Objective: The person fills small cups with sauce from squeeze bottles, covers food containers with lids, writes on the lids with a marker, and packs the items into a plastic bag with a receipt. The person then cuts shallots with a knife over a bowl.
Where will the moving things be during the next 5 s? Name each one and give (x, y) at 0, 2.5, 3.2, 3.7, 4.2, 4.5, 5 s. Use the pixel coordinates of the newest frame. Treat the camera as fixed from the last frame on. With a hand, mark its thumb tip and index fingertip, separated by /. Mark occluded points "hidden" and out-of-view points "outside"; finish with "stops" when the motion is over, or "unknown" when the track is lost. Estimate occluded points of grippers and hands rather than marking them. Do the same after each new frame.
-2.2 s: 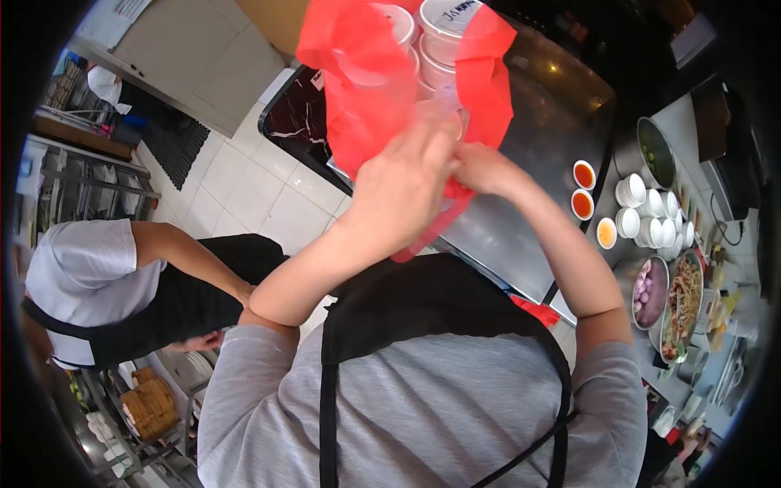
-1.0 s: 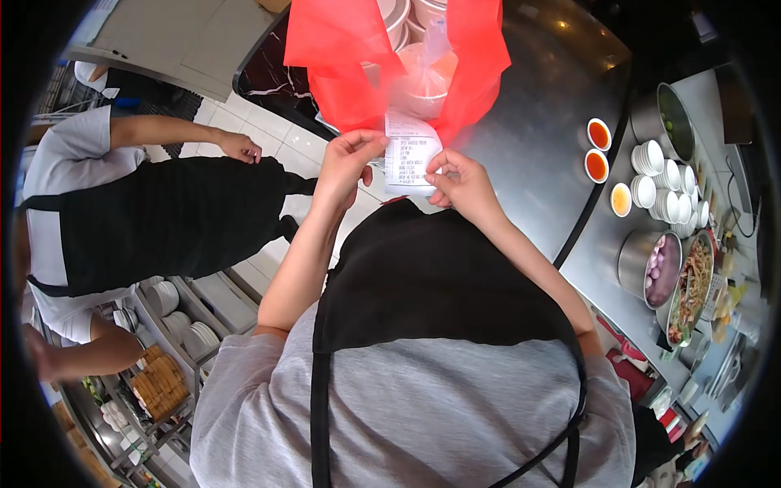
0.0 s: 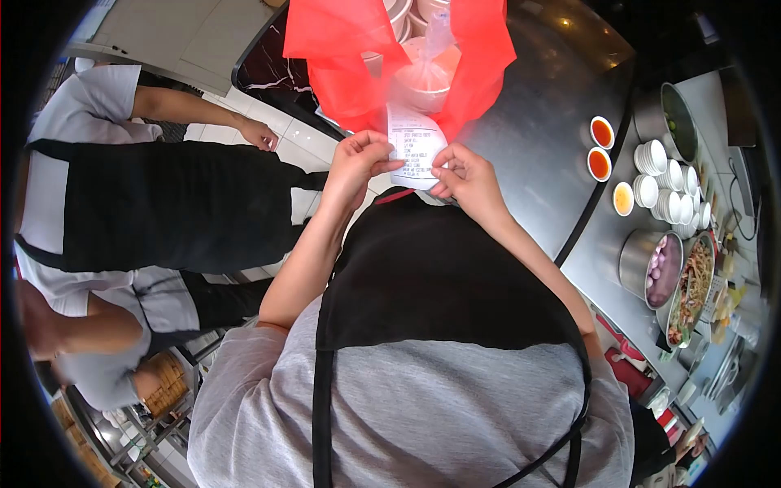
red bag of food containers: (400, 56) (400, 56) (400, 56) (400, 56) (400, 56) (417, 26) (434, 20)
left hand: (387, 147)/(390, 145) (390, 163)/(393, 160) (389, 164)/(393, 162) (395, 178)/(394, 174) (393, 182)/(392, 177) (397, 180)/(396, 175) (395, 173)/(396, 167)
right hand: (435, 172)/(436, 169) (435, 171)/(436, 168) (435, 173)/(437, 170) (443, 168)/(442, 159) (458, 119)/(440, 83) (518, 66)/(517, 40) (504, 71)/(485, 43)

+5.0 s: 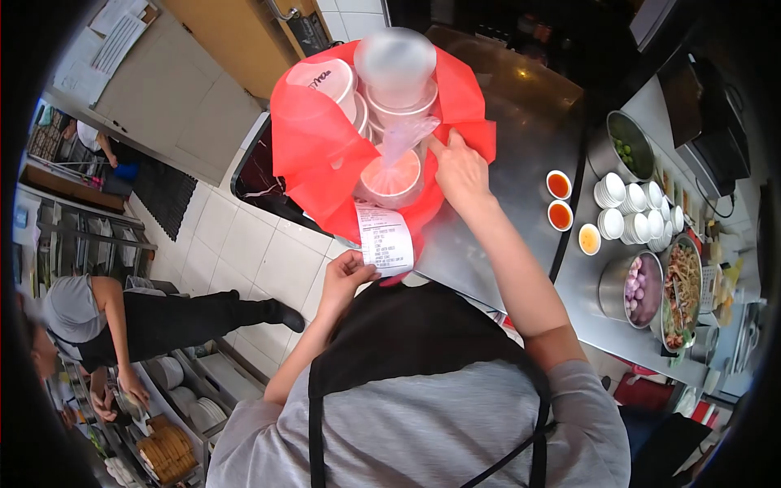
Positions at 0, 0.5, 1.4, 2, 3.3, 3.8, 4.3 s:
red bag of food containers: (381, 137) (381, 137) (381, 137) (365, 142) (461, 47) stops
left hand: (372, 265)/(373, 260) (372, 264)/(372, 259) (368, 267)/(368, 262) (310, 167)/(312, 157) (422, 82)/(425, 82) (489, 252)/(489, 235) (496, 259)/(503, 246)
right hand: (450, 162)/(432, 140) (455, 154)/(437, 120) (386, 183)/(371, 162) (431, 225)/(438, 213) unknown

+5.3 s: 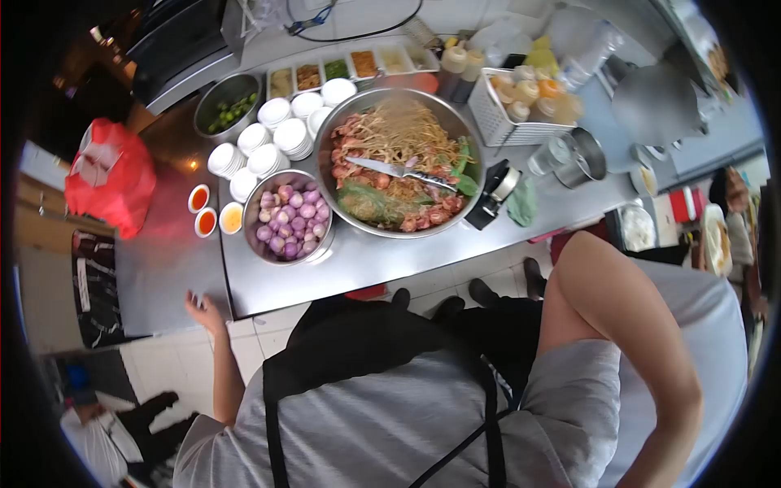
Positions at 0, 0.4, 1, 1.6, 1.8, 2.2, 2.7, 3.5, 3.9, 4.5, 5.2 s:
small kitchen knife: (400, 173) (395, 170) (396, 163) (432, 132) (418, 154) (412, 177) (405, 151) (394, 177) (394, 183) (398, 175) (414, 167)
purple shallot: hidden hidden hidden (372, 160) (375, 159) (380, 159) (413, 178) (393, 181) (394, 186) (407, 190) (403, 173)
left hand: (204, 296)/(188, 291) (261, 242)/(255, 227) (385, 180)/(381, 170) (380, 162)/(379, 154) (387, 161)/(380, 150) (388, 158)/(381, 152) (416, 182)/(411, 169) (386, 177)/(387, 164) (394, 184)/(391, 166) (409, 193)/(400, 171) (403, 176)/(395, 156)
right hand: outside (427, 161)/(428, 156) (419, 175)/(423, 164) (446, 156)/(442, 136) (441, 179)/(432, 158) (439, 200)/(428, 177) (430, 176)/(422, 153) (428, 200)/(415, 171) (427, 204)/(414, 175) (429, 196)/(426, 181) (440, 178)/(425, 164)

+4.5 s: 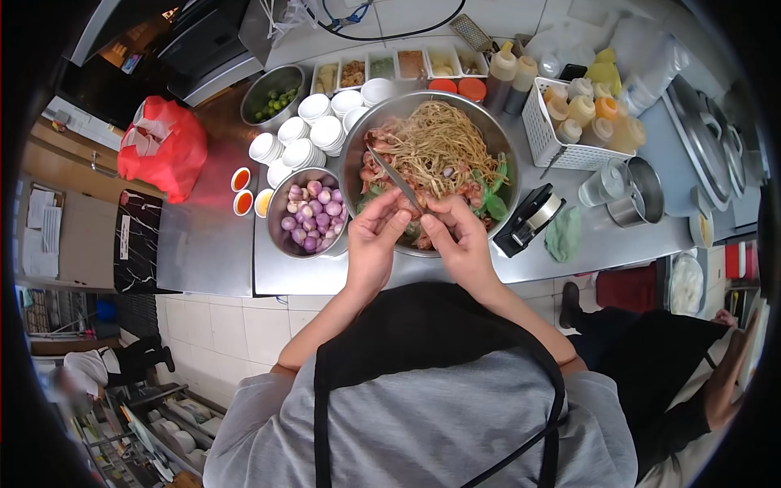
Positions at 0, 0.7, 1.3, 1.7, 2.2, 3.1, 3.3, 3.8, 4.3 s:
small kitchen knife: (406, 190) (428, 182) (418, 193) (420, 188) (420, 189) (430, 186) (427, 188) (432, 178) (467, 162)
purple shallot: (405, 210) (407, 190) (405, 187) (406, 193) (408, 193) (413, 191) stops
left hand: (405, 214)/(402, 188) (406, 193)/(402, 170) (405, 195)/(403, 173) (402, 199)/(403, 179) (407, 202)/(403, 178) (409, 200)/(409, 177) (406, 199)/(409, 173) (413, 197)/(411, 169) (397, 187)/(410, 171)
right hand: (425, 220)/(425, 203) (444, 202)/(433, 183) (439, 218)/(434, 182) (438, 219)/(426, 190) (438, 220)/(428, 191) (450, 208)/(439, 176) (445, 208)/(434, 178) (449, 203)/(437, 177) (479, 183)/(476, 161)

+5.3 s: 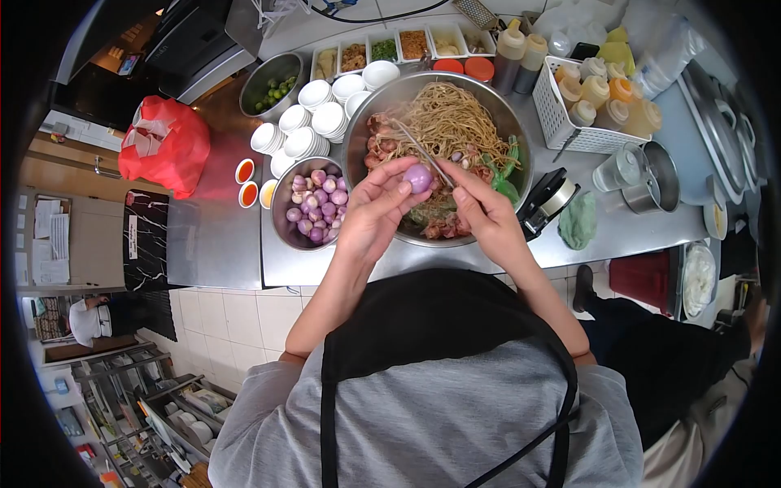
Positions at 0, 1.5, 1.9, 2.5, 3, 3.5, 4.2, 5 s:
small kitchen knife: (437, 167) (427, 181) (454, 170) (461, 155) (470, 158) (462, 170) (473, 166) (425, 175)
purple shallot: (417, 178) (420, 187) (427, 196) hidden hidden hidden hidden hidden
left hand: (404, 180)/(414, 159) (405, 177)/(416, 169) (409, 188)/(426, 176) (364, 173)/(364, 167) (382, 149)/(383, 133) (379, 116)/(381, 100) (394, 174)/(394, 159) (413, 179)/(406, 160)
right hand: (455, 194)/(444, 163) (453, 213)/(440, 178) (472, 199)/(460, 175) (480, 191)/(471, 168) (486, 190)/(479, 164) (477, 197)/(473, 166) (487, 198)/(478, 175) (441, 198)/(438, 164)

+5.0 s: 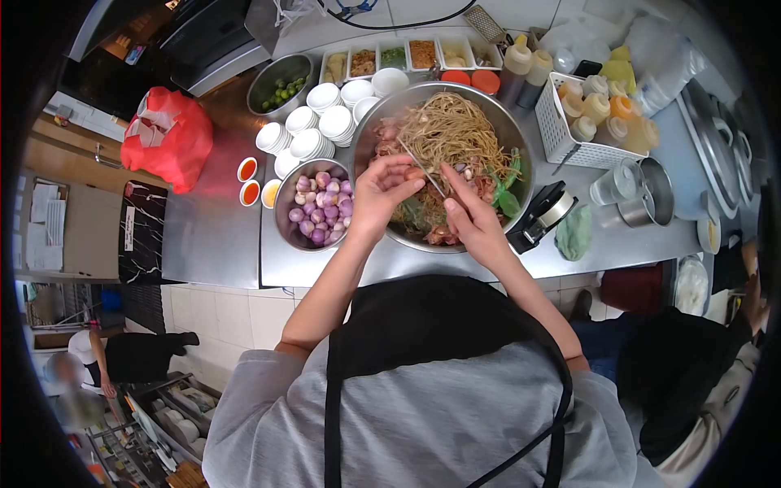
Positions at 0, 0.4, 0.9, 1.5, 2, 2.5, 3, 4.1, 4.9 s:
small kitchen knife: (433, 182) (426, 183) (464, 166) (423, 192) (420, 195) (422, 188) (428, 189) (449, 190) (432, 186)
reddish shallot: (414, 176) (418, 183) (433, 194) (416, 187) (411, 192) (419, 204) (420, 191) stops
left hand: (421, 185)/(415, 166) (423, 190)/(415, 174) (433, 206)/(434, 182) (412, 194)/(417, 171) (414, 200)/(417, 178) (422, 213)/(427, 189) (426, 205)/(415, 165) (421, 195)/(422, 163) (413, 191)/(422, 169)
right hand: (448, 204)/(446, 172) (445, 208)/(439, 177) (472, 190)/(469, 172) (444, 227)/(437, 185) (440, 230)/(435, 194) (441, 225)/(439, 205) (445, 221)/(438, 185) (457, 222)/(448, 179) (456, 221)/(442, 180)

